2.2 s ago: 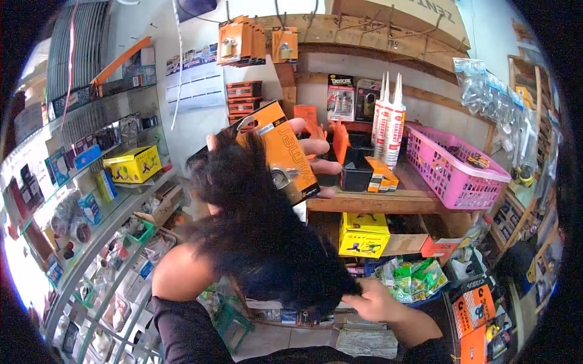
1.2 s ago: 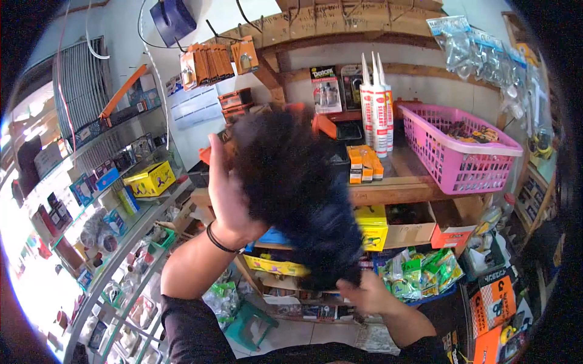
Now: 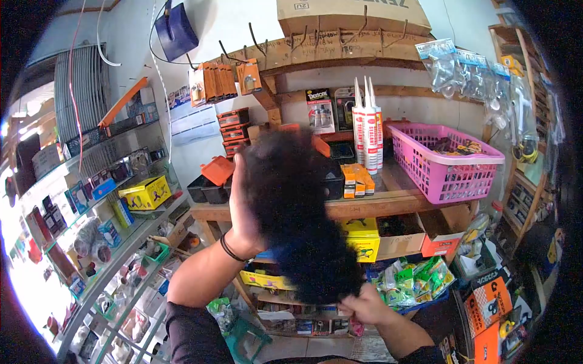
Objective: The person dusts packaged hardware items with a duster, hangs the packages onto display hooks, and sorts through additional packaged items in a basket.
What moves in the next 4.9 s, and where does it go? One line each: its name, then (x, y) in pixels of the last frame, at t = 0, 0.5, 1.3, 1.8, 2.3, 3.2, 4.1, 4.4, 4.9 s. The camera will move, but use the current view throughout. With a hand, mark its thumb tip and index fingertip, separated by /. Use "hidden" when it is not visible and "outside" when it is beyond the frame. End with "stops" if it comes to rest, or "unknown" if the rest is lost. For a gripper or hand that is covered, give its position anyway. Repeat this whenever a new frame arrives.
black feather duster with pink handle: (302, 223) (332, 218) (309, 234) (340, 220) (339, 220) (296, 247) (344, 225) (337, 232) (338, 228)
padlock in orange card pack with white back: (260, 162) (273, 156) (311, 174) (300, 192) (298, 195) (324, 184) (311, 196) (308, 193) (308, 201)
left hand: (243, 153)/(302, 144) (265, 150)/(302, 144) (265, 141)/(338, 147) (254, 141)/(333, 144) (252, 146)/(336, 150) (265, 139)/(349, 147) (269, 144)/(338, 146) (284, 148)/(347, 153) (281, 154)/(348, 163)
right hand: (337, 294)/(342, 307) (352, 295)/(347, 302) (346, 301)/(344, 309) (353, 295)/(350, 303) (346, 300)/(343, 302) (343, 312)/(336, 307) (348, 312)/(342, 298) (346, 310)/(340, 304) (347, 302)/(341, 297)

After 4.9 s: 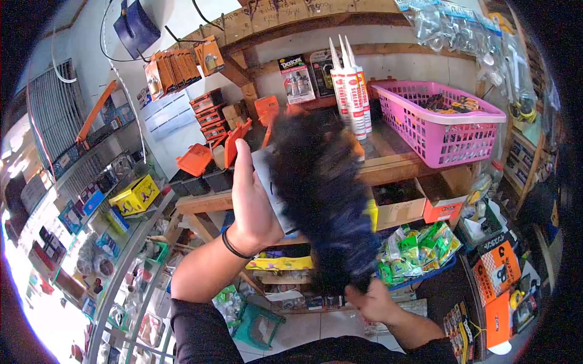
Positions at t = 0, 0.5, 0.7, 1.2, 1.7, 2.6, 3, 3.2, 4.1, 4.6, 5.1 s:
black feather duster with pink handle: (326, 207) (326, 207) (324, 205) (323, 207) (326, 213) (287, 253) (313, 219) (306, 220) (358, 215) (371, 209) (367, 218)
padlock in orange card pack with white back: (276, 189) (271, 190) (269, 190) (274, 189) (279, 191) (299, 192) (265, 200) (252, 192) (353, 177) (367, 198) (368, 207)
left hand: (235, 137)/(321, 134) (223, 144)/(303, 133) (227, 143)/(301, 130) (232, 146)/(302, 135) (233, 147)/(305, 140) (231, 155)/(314, 152) (213, 153)/(301, 140) (205, 152)/(297, 141) (317, 123)/(391, 123) (303, 146)/(376, 135) (313, 155)/(388, 143)
right hand: (345, 291)/(339, 284) (343, 294)/(342, 295) (342, 296)/(339, 293) (345, 293)/(342, 294) (344, 291)/(342, 291) (343, 304)/(341, 301) (346, 300)/(343, 299) (345, 303)/(344, 302) (390, 300)/(383, 294) (398, 297)/(391, 293) (394, 305)/(387, 297)

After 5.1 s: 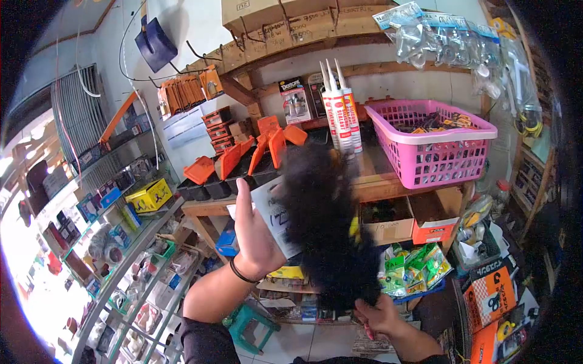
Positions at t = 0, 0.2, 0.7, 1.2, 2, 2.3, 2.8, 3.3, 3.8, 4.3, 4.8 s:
black feather duster with pink handle: (330, 232) (292, 266) (295, 274) (294, 276) (301, 275) (312, 261) (293, 268) (336, 247) (344, 218) (307, 221) (307, 221)
padlock in orange card pack with white back: (279, 217) (290, 208) (295, 220) (300, 219) (317, 215) (310, 201) (289, 212) (218, 280) (199, 289) (201, 270) (159, 182)
left hand: (232, 176)/(310, 166) (233, 181)/(313, 175) (232, 189)/(315, 183) (235, 183)/(316, 178) (258, 177)/(330, 176) (256, 179)/(327, 172) (238, 190)/(295, 185) (196, 269)/(219, 263) (189, 286)/(198, 279) (199, 269)/(200, 263) (162, 180)/(162, 171)
right hand: (346, 317)/(344, 309) (353, 319)/(346, 310) (352, 326)/(350, 320) (353, 322)/(350, 313) (362, 322)/(357, 314) (366, 311)/(361, 304) (342, 317)/(344, 316) (339, 278)/(341, 283) (334, 213)/(343, 206) (304, 238)/(313, 224) (181, 210)/(151, 179)

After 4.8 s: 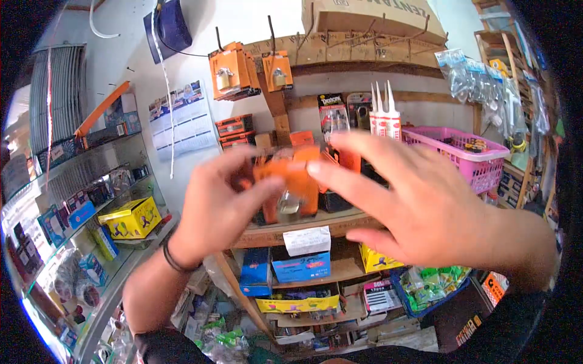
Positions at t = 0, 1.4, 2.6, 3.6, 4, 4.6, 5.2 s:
padlock in orange card pack with white back: (290, 185) (270, 33) (274, 63) (281, 70) stops
left hand: (274, 183)/(266, 168) (267, 64)/(263, 28) (267, 89)/(266, 71) (290, 226)/(289, 209) (311, 348)/(313, 343) outside (388, 363)/outside
right hand: (371, 233)/(330, 169) (285, 54)/(278, 16) (291, 85)/(275, 56) (289, 112)/(286, 83) (339, 346)/(328, 338) outside outside

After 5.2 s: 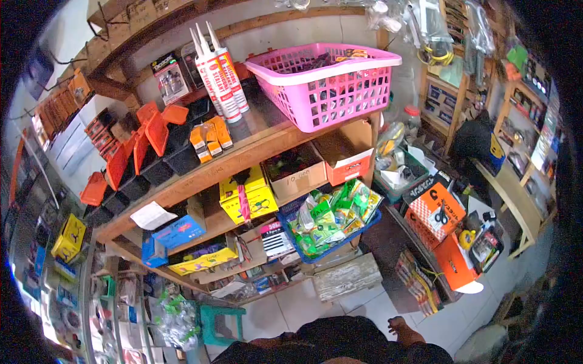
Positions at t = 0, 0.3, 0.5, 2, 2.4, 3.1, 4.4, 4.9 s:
bunch of orange padlock packs: hidden hidden hidden (309, 67) (309, 67) (309, 67) (308, 56) (308, 51)
left hand: (304, 310)/(308, 312) (296, 314)/(300, 319) (300, 330)/(300, 328) (272, 212)/(268, 214) (251, 46)/(250, 56) (281, 43)/(288, 50) (307, 55)/(306, 61) (301, 43)/(307, 48)
right hand: (387, 321)/(385, 325) (384, 323)/(384, 326) (390, 314)/(389, 316) (347, 53)/(344, 47) (334, 58)/(323, 54) (324, 62)/(314, 71) (316, 69)/(308, 42) (314, 62)/(312, 43)

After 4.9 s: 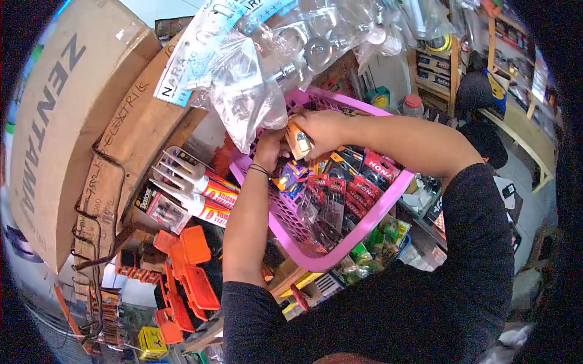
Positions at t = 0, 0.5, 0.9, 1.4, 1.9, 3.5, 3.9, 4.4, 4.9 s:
black feather duster with pink handle: (297, 294) (297, 294) (297, 294) (297, 294) (297, 294) (348, 341) (345, 331) (335, 330) (325, 332)
bunch of orange padlock packs: (299, 140) (325, 133) (412, 304) (389, 350) outside hidden (324, 356) (315, 358) (297, 361)
left hand: (285, 127)/(294, 129) (284, 127)/(282, 134) (355, 294)/(345, 278) (371, 353)/(389, 334) outside outside/(316, 355) (308, 362)/(312, 347) outside/(305, 357) (286, 362)/(298, 347)
right hand: (314, 156)/(297, 120) (346, 152)/(321, 111) (418, 298)/(414, 289) (398, 357)/(384, 348) outside (393, 344)/(397, 338) (388, 345)/(393, 342) (381, 343)/(388, 341) (371, 343)/(378, 341)

